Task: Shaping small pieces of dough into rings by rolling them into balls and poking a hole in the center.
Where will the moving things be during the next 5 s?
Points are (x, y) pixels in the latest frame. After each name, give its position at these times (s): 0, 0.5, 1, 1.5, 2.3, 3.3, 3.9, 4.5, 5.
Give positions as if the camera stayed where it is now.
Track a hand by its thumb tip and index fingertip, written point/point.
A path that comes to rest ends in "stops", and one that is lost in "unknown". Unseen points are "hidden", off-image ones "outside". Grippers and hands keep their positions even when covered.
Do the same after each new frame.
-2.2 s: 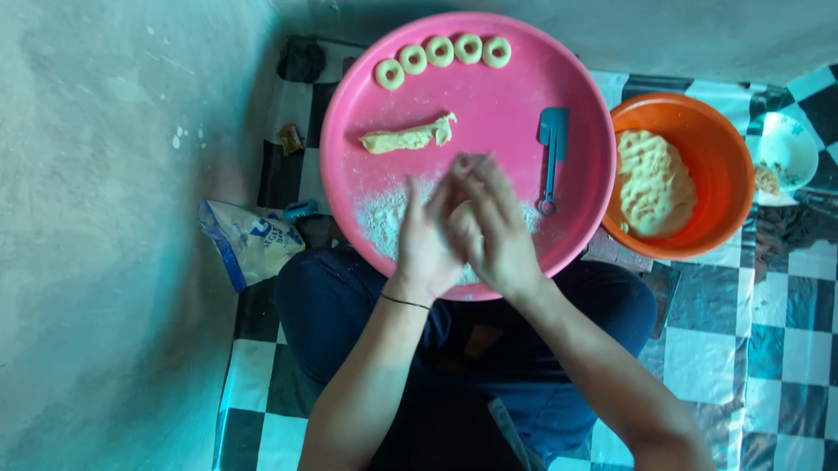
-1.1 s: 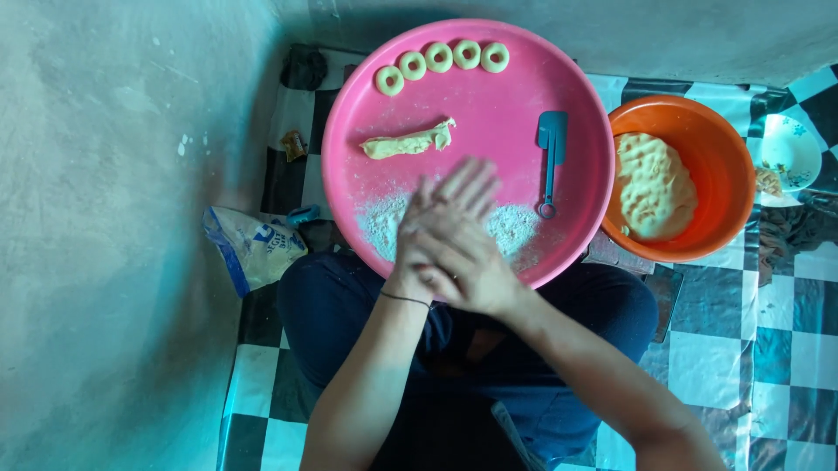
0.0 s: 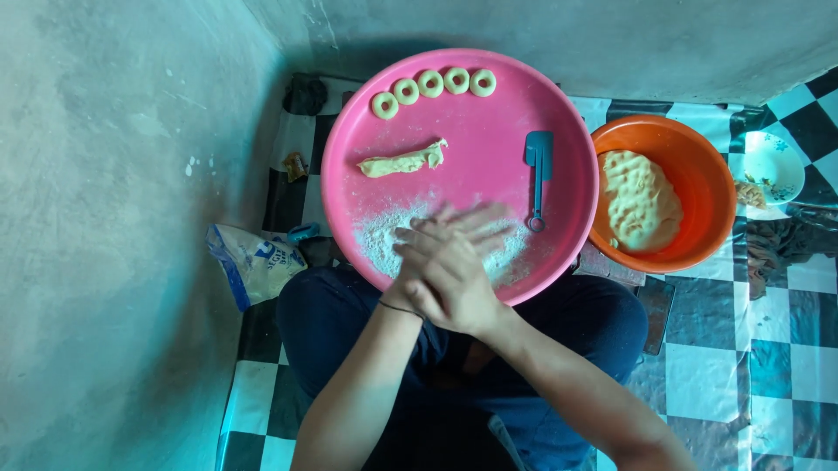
left hand: (443, 197)/(489, 197) (420, 202)/(449, 198) (414, 193)/(436, 194) (419, 196)/(441, 182) (457, 217)/(507, 214) (407, 187)/(459, 174) (424, 194)/(482, 183) (405, 196)/(445, 168) (451, 219)/(513, 219)
right hand: (403, 283)/(391, 246) (453, 220)/(454, 189) (474, 229)/(483, 239) (493, 213)/(487, 171) (430, 268)/(425, 216) (392, 274)/(393, 226) (405, 289)/(409, 233) (406, 300)/(412, 236) (416, 279)/(430, 217)

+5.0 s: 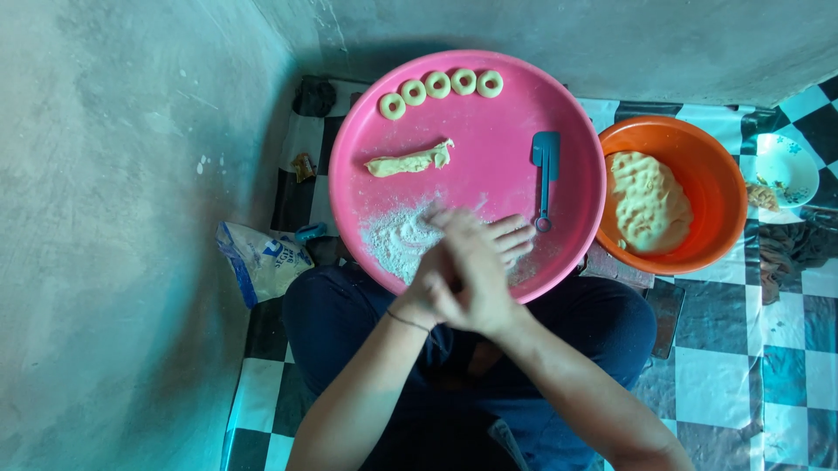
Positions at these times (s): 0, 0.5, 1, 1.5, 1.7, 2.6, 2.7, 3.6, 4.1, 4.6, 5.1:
small round piece of dough: hidden (473, 247) hidden hidden hidden hidden hidden (471, 254) (456, 266) (449, 244) (455, 247)
left hand: (457, 219)/(518, 220) (455, 210)/(499, 209) (428, 197)/(478, 179) (418, 217)/(457, 196) (457, 228)/(494, 206) (452, 208)/(502, 198) (439, 203)/(494, 192) (446, 203)/(493, 184) (434, 199)/(498, 189) (432, 199)/(474, 188) (443, 201)/(466, 199)
right hand: (421, 277)/(435, 216) (435, 256)/(463, 178) (424, 278)/(432, 220) (407, 300)/(402, 242) (431, 257)/(430, 198) (434, 263)/(445, 200) (415, 296)/(418, 241) (437, 273)/(451, 205) (423, 304)/(445, 219) (473, 265)/(493, 210) (465, 272)/(474, 230)

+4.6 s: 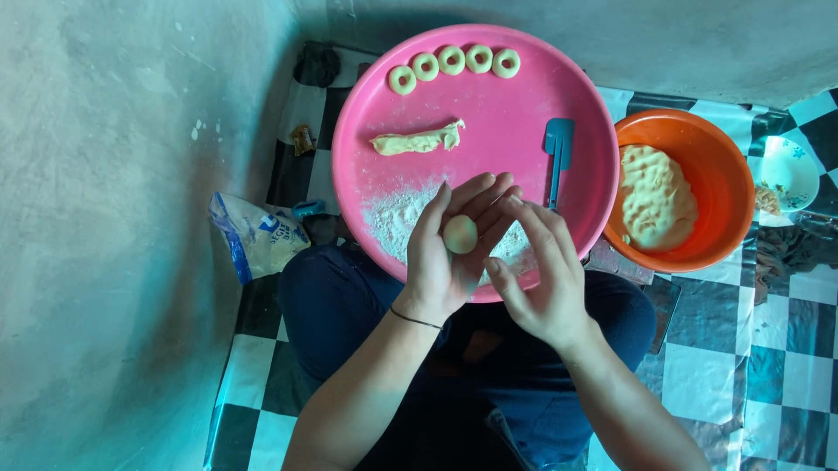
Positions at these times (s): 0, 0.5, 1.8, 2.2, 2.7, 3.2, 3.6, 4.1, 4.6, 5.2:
small round piece of dough: (460, 234) (466, 237) (459, 241) (469, 244) (473, 248) (476, 251) (474, 253) (479, 249) (475, 253) (476, 245)
left hand: (444, 185)/(489, 176) (456, 189)/(480, 188) (453, 200)/(474, 173) (439, 191)/(493, 175) (453, 196)/(503, 177) (456, 195)/(505, 182) (450, 196)/(501, 178) (471, 199)/(504, 177) (466, 195)/(500, 171) (464, 197)/(493, 178)
right hand: (485, 258)/(511, 202) (476, 265)/(489, 222) (473, 273)/(504, 214) (477, 249)/(474, 212) (470, 260)/(481, 212) (473, 268)/(472, 209) (475, 267)/(482, 209) (473, 270)/(500, 200) (468, 268)/(479, 210) (472, 260)/(490, 202)

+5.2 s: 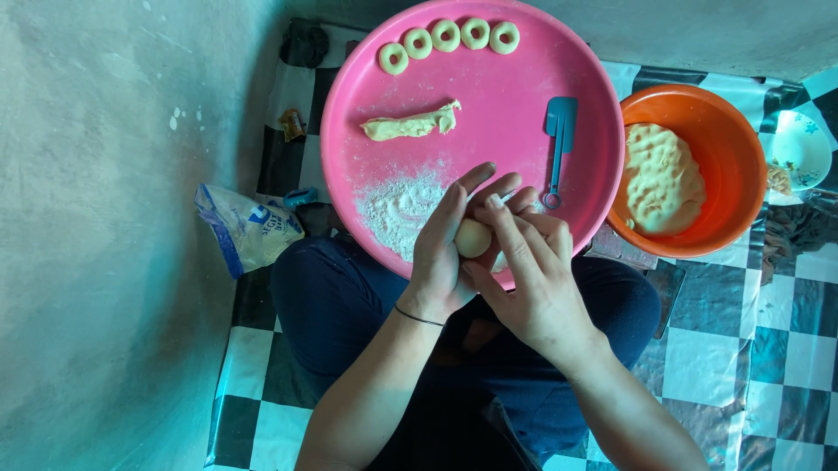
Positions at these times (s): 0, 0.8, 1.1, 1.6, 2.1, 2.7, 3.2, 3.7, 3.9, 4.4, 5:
small round piece of dough: (473, 238) (460, 232) (461, 232) (461, 232) (462, 234) (449, 234) (468, 248) (476, 246) (475, 244) (479, 245) (496, 237)
left hand: (459, 186)/(490, 165) (447, 187)/(474, 162) (435, 180)/(478, 162) (437, 181)/(484, 166) (439, 180)/(490, 168) (414, 179)/(462, 165) (443, 185)/(503, 169) (452, 183)/(502, 182) (456, 185)/(502, 186) (463, 185)/(504, 189) (481, 214)/(500, 208)
right hand: (469, 254)/(487, 194) (478, 257)/(492, 207) (469, 273)/(471, 233) (471, 266)/(465, 229) (476, 264)/(468, 238) (521, 241)/(526, 235) (470, 256)/(478, 226) (473, 257)/(481, 239) (471, 254)/(479, 238) (473, 252)/(480, 240) (490, 252)/(493, 236)

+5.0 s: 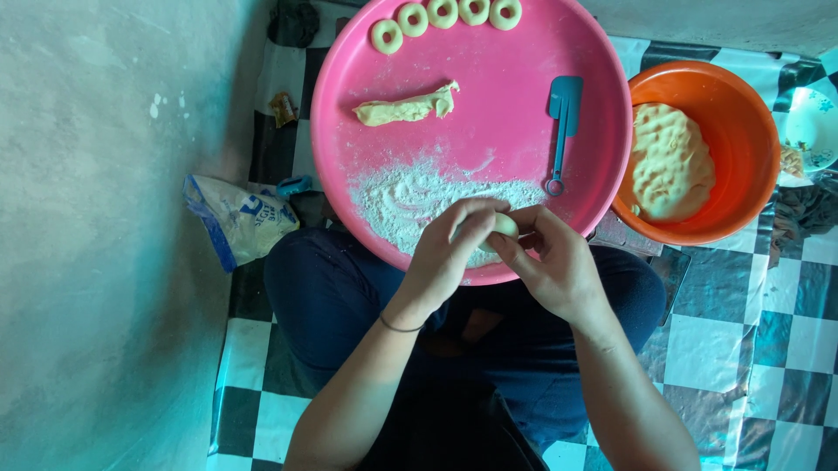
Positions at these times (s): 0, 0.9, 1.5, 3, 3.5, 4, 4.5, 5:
small round piece of dough: (500, 229) (496, 227) (499, 230) (485, 231) (484, 234) (480, 233) (482, 237) (477, 232)
left hand: (485, 206)/(504, 198) (496, 241)/(492, 204) (494, 241)/(492, 207) (468, 213)/(497, 216) (464, 214)/(497, 221) (458, 213)/(493, 218) (466, 218)/(493, 227) (458, 197)/(493, 191)
right hand: (493, 245)/(497, 227) (501, 242)/(500, 223) (507, 241)/(505, 214) (495, 235)/(488, 209) (498, 237)/(489, 208) (498, 233)/(484, 207) (495, 231)/(481, 207) (510, 219)/(498, 198)

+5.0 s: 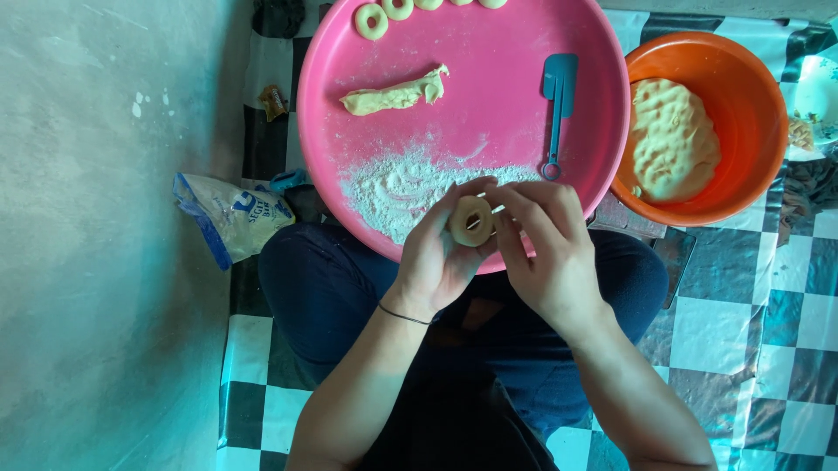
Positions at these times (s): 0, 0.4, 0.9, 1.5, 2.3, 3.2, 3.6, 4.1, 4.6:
small round piece of dough: (471, 221) (465, 221) (455, 221) (452, 223) (453, 227) (498, 222) (487, 216) (449, 229) (449, 230)
left hand: (452, 185)/(489, 176) (447, 184)/(479, 183) (442, 186)/(464, 198) (442, 188)/(464, 198) (442, 183)/(464, 205) (486, 221)/(489, 207) (471, 207)/(468, 191) (424, 181)/(464, 198) (429, 183)/(466, 201)
right hand: (504, 208)/(491, 186) (488, 234)/(469, 221) (476, 242)/(463, 228) (476, 244)/(466, 233) (459, 249)/(451, 236) (504, 214)/(500, 193) (496, 223)/(499, 190) (460, 249)/(454, 233) (455, 249)/(449, 237)

